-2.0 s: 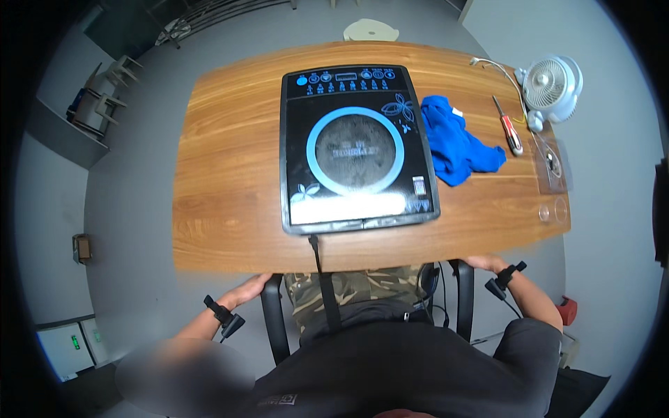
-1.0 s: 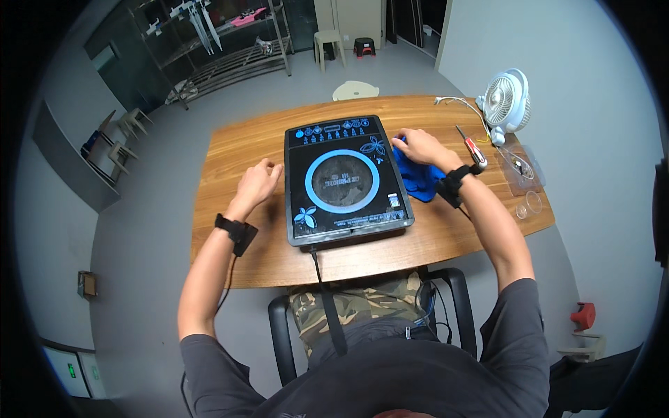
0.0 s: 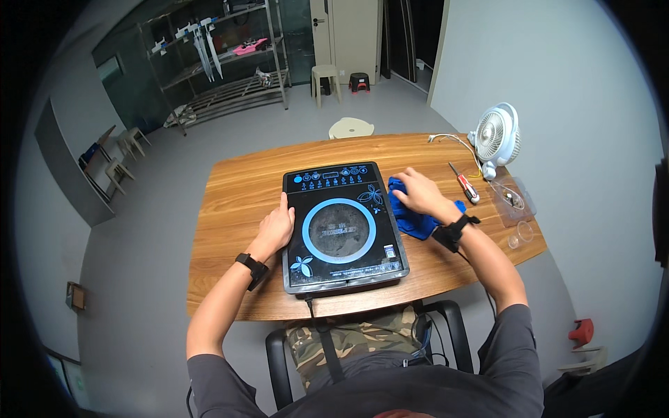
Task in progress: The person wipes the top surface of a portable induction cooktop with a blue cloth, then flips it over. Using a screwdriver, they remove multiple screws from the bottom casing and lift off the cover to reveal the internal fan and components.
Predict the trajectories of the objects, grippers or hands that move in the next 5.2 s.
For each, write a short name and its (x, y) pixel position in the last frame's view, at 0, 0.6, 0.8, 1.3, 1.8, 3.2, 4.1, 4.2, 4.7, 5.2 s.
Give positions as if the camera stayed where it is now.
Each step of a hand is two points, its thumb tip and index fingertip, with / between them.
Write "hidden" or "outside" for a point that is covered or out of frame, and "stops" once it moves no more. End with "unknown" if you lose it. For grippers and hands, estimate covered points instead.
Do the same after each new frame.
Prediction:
black induction cooktop: (342, 228) (348, 229) (346, 231) (349, 232) (346, 228) (349, 228) (368, 219) (363, 217) (343, 215) (288, 221)
blue cloth: (416, 214) (411, 185) (364, 184) (321, 188) (356, 250) (440, 205) stops
left hand: (293, 210)/(282, 192) (299, 212)/(287, 195) (297, 213)/(285, 196) (298, 214)/(287, 196) (298, 214)/(287, 195) (300, 213)/(288, 194) (324, 223)/(317, 210) (328, 221)/(321, 209) (323, 170)/(334, 178) (252, 180)/(268, 186)
right hand: (394, 194)/(395, 180) (406, 178)/(406, 152) (361, 181)/(356, 158) (318, 204)/(307, 179) (371, 279)/(350, 253) (385, 199)/(402, 213) (387, 165)/(404, 184) (375, 161)/(396, 180) (328, 147)/(345, 166) (283, 166)/(291, 168)

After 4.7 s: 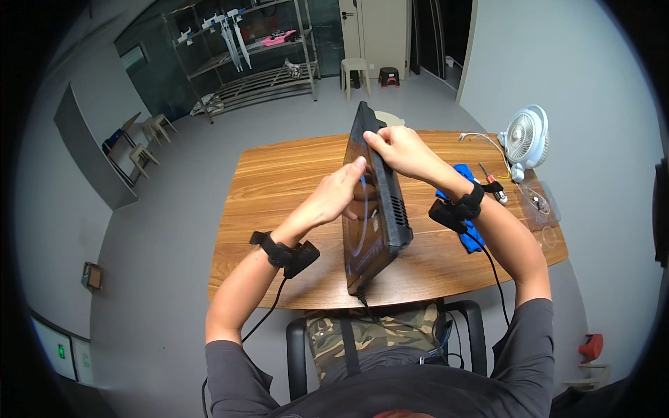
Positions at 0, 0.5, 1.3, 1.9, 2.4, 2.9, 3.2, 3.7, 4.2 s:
black induction cooktop: (376, 204) (320, 207) (339, 231) (363, 228) stops
left hand: (359, 157)/(368, 168) (287, 164)/(302, 172) (291, 215)/(295, 222) (321, 213)/(300, 242) (319, 216)/(301, 213) (318, 217)/(303, 204) (320, 218)/(303, 206) (322, 219)/(304, 208) (326, 218)/(307, 207)
right hand: (364, 135)/(380, 156) (319, 152)/(326, 155) (375, 219)/(385, 206) (391, 216)/(405, 195) (391, 218)/(405, 197) (389, 217)/(402, 198) (440, 174)/(447, 175) (484, 188)/(492, 179) (497, 186)/(504, 185)

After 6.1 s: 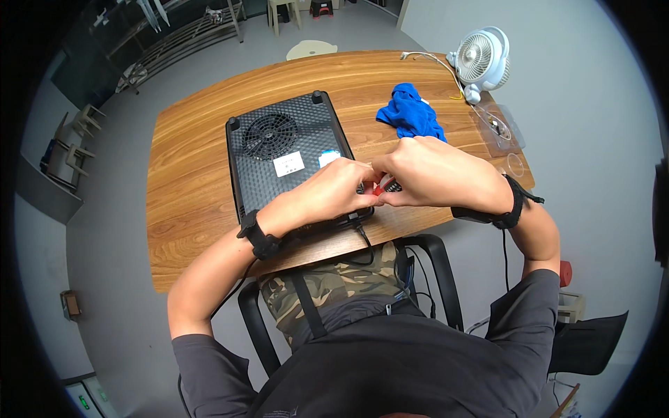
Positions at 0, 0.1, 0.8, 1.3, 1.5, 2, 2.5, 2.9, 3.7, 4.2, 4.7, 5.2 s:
red-handled screwdriver: (384, 187) (383, 187) (379, 190) (378, 182) (382, 185) (375, 178) (378, 175) (377, 182) (378, 175) (384, 183) (379, 179) (384, 183)
left hand: (376, 200)/(369, 191) (376, 202)/(371, 190) (376, 202)/(368, 191) (369, 203)/(358, 190) (371, 202)/(362, 191) (369, 201)/(362, 185) (376, 201)/(370, 181) (369, 200)/(359, 186) (377, 198)/(358, 180) (378, 198)/(367, 183) stops
right hand: (387, 194)/(386, 177) (386, 195)/(386, 177) (385, 196)/(381, 181) (370, 196)/(392, 172) (379, 197)/(387, 175) (362, 187)/(382, 163) (368, 185)/(379, 160) (370, 191)/(380, 163) (372, 181)/(378, 155) (383, 190)/(374, 165) (371, 191)/(377, 163) (376, 189)/(376, 165)

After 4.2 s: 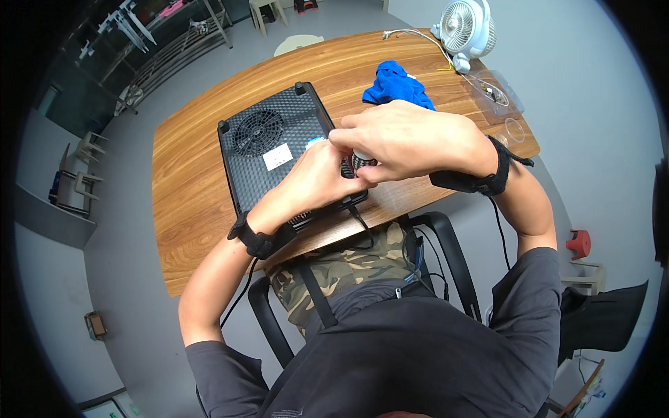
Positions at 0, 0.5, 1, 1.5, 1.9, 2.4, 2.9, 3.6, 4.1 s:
red-handled screwdriver: (361, 161) (355, 157) (359, 156) (351, 144) (350, 149) (350, 149) (356, 162) (352, 160) (353, 156)
left hand: (366, 179)/(354, 165) (375, 177)/(351, 164) (367, 182)/(351, 162) (361, 173)/(339, 164) (359, 176)/(341, 169) (352, 175)/(349, 171) (361, 182)/(349, 170) (359, 180)/(348, 166) (363, 181)/(344, 160)
right hand: (367, 169)/(353, 145) (352, 172)/(356, 143) (359, 169)/(357, 145) (342, 164)/(357, 136) (343, 164)/(355, 139) (345, 163)/(353, 139) (362, 176)/(334, 163) (346, 177)/(341, 159) (353, 175)/(341, 150)

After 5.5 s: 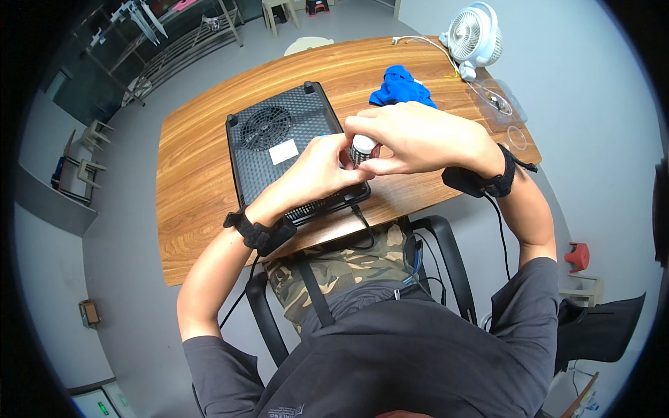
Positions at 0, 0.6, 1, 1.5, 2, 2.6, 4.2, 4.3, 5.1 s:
red-handled screwdriver: (362, 153) (364, 151) (363, 150) (365, 151) (367, 151) (368, 152) (361, 154) (361, 153) (363, 128)
left hand: (369, 174)/(354, 159) (371, 177)/(352, 164) (371, 175)/(350, 164) (374, 176)/(353, 165) (373, 175)/(352, 166) (373, 175)/(355, 163) (368, 179)/(352, 160) (368, 179)/(352, 160) (348, 178)/(352, 162)
right hand: (366, 168)/(363, 141) (372, 168)/(368, 141) (370, 167)/(366, 140) (372, 167)/(367, 139) (374, 167)/(367, 139) (375, 169)/(369, 140) (365, 169)/(364, 140) (365, 170)/(365, 140) (362, 142)/(369, 109)

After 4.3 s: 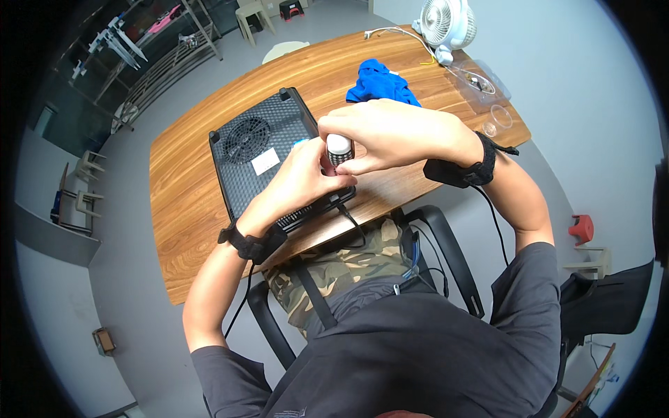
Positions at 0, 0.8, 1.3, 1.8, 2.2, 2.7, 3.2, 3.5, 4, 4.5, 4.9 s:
red-handled screwdriver: (339, 154) (332, 130) (291, 130) (256, 156) (256, 158) (227, 193) (211, 223) (210, 226) (213, 225) (216, 222) (216, 230)
left hand: (350, 179)/(332, 162) (330, 180)/(333, 163) (251, 186)/(248, 182) (222, 218)/(216, 218) (225, 216)/(217, 217) (227, 204)/(222, 200) (224, 200)/(228, 189) (226, 198)/(227, 186) (216, 220)/(224, 211) (238, 242)/(232, 232) (235, 243)/(229, 221)
right hand: (342, 170)/(339, 140) (332, 143)/(336, 109) (291, 140)/(290, 106) (258, 167)/(250, 134) (258, 168)/(248, 138) (228, 208)/(225, 176) (216, 238)/(207, 211) (214, 241)/(205, 213) (208, 240)/(210, 214) (208, 241)/(210, 211) (208, 238)/(201, 221)

